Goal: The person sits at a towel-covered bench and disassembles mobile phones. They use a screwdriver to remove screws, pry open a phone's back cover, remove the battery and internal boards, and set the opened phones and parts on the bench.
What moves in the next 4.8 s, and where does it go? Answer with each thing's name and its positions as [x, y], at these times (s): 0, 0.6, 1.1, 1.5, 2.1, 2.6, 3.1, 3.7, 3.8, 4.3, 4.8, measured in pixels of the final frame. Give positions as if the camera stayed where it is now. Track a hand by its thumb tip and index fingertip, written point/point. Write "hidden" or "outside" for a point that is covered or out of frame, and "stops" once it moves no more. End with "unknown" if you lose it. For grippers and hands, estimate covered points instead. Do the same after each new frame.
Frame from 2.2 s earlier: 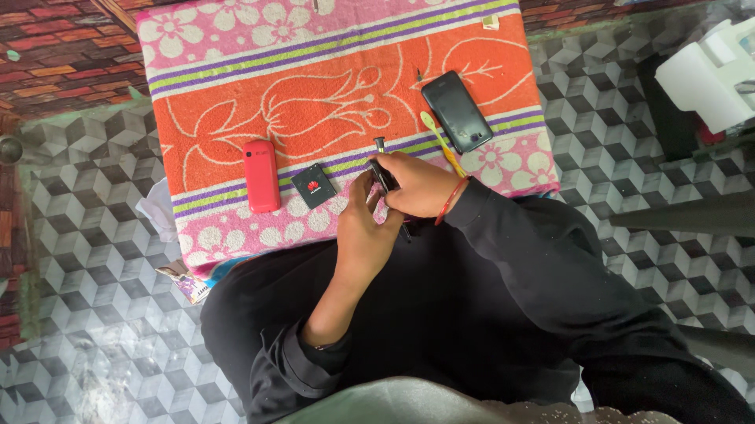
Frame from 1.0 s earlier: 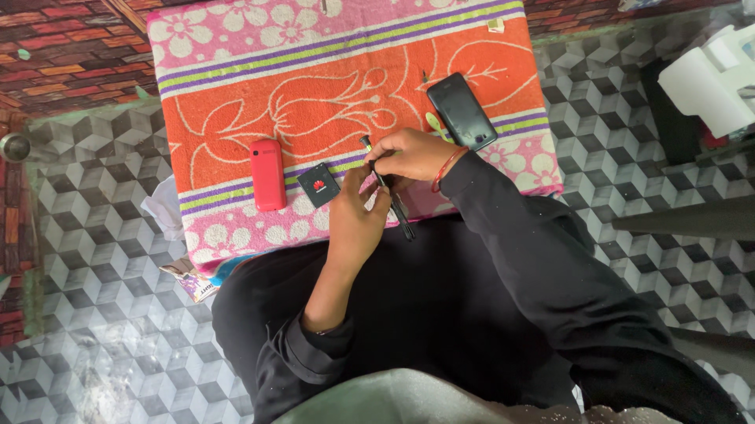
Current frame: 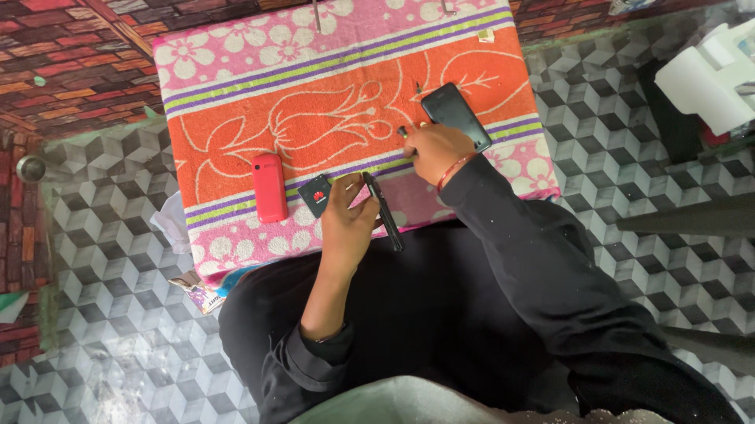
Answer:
opened phone with green circuit board: [380, 212] [392, 212] [391, 214] [398, 214] [377, 207] [363, 195] [373, 232] stops
black phone back frame: [386, 212] [396, 215] [396, 216] [399, 217] [402, 207] [411, 187] stops
small screwdriver: [409, 141] hidden hidden hidden hidden hidden [442, 191] stops
left hand: [374, 199]/[358, 175] [382, 198]/[366, 168] [384, 195]/[369, 168] [382, 195]/[367, 169] [352, 200]/[340, 171] [336, 200]/[326, 160] [357, 216]/[360, 193] [448, 296]/[427, 291] [444, 291]/[424, 288] [427, 292]/[410, 265] [404, 256]/[382, 236]
right hand: [416, 153]/[407, 154] [378, 173]/[374, 168] [374, 175]/[373, 167] [371, 176]/[372, 158] [386, 161]/[379, 156] [414, 143]/[400, 137] [459, 159]/[453, 152] [492, 194]/[491, 191] [490, 195]/[489, 193] [480, 189]/[479, 188] [477, 191]/[475, 188]

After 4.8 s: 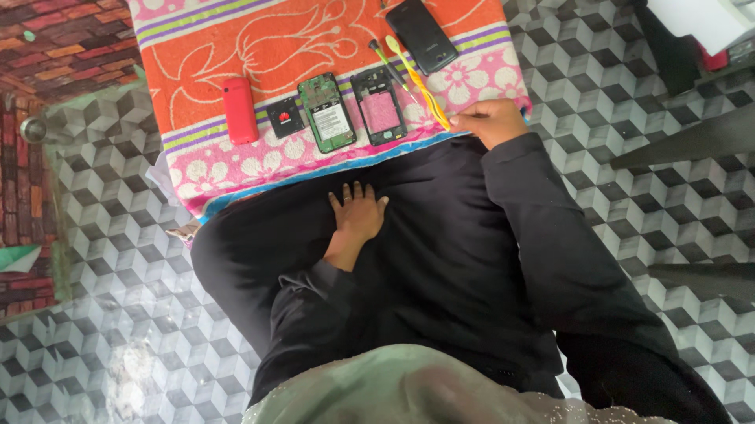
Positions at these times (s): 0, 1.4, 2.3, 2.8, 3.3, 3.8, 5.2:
towel-covered bench: [327, 49] [327, 49] [327, 49] [327, 49] [327, 49] [333, 75] [337, 87]
left hand: [388, 195]/[368, 179] [308, 237]/[275, 217] [289, 177]/[277, 159] [292, 216]/[293, 200] [239, 236]/[252, 226] [201, 215]/[212, 210] [337, 205]/[284, 164]
right hand: [454, 119]/[453, 117] [459, 123]/[459, 119] [460, 119]/[438, 113] [479, 167]/[460, 160] [493, 179]/[488, 191] [524, 144]/[523, 168] [429, 150]/[429, 140]

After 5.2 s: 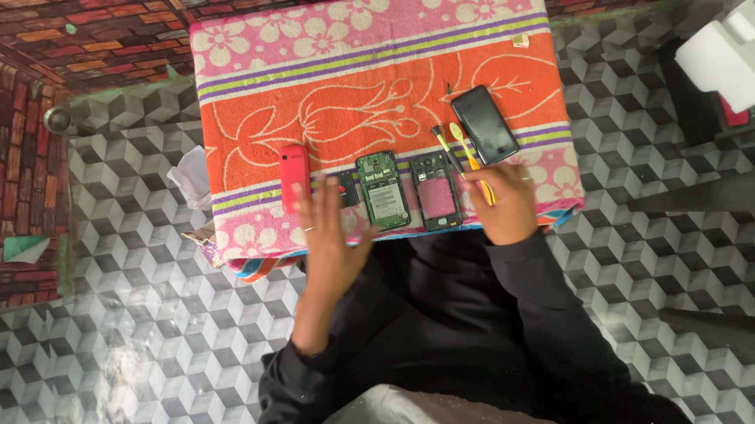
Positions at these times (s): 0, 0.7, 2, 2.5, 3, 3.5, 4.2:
small screwdriver: [449, 153] hidden [464, 121] [393, 127] [396, 133] [403, 133] [398, 137]
left hand: [369, 230]/[324, 186] [406, 231]/[364, 158] [405, 238]/[363, 178] stops
right hand: [468, 185]/[470, 176] [439, 155]/[432, 137] [451, 138]/[481, 104] [390, 145]/[402, 109] [394, 151]/[403, 117] [397, 150]/[413, 115] [392, 154]/[405, 122]

